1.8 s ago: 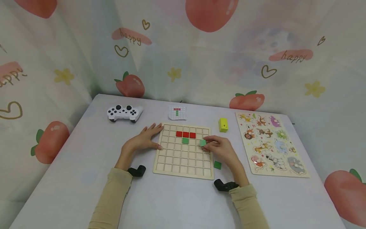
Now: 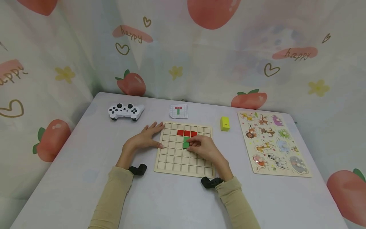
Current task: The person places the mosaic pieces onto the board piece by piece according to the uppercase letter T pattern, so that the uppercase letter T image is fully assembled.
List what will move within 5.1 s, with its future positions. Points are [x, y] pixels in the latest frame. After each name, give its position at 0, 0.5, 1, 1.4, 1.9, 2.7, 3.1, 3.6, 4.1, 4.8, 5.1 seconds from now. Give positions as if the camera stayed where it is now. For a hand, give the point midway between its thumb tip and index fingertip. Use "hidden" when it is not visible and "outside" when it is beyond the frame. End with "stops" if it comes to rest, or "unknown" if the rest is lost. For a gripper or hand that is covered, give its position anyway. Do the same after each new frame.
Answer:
green square mosaic tile: hidden hidden hidden hidden hidden [219, 164] [219, 163] [218, 159] [209, 155] [197, 149] [193, 149]
right hand: [193, 146] [194, 146] [202, 148] [209, 152] [217, 157] [224, 164] [223, 163] [224, 158] [215, 151] [205, 148] [201, 149]

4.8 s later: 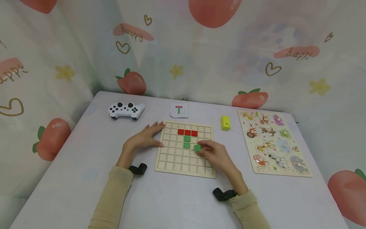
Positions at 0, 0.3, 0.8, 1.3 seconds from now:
green square mosaic tile: [197, 148] [194, 148] [188, 151] [186, 152]
right hand: [206, 148] [202, 149] [195, 151] [193, 153]

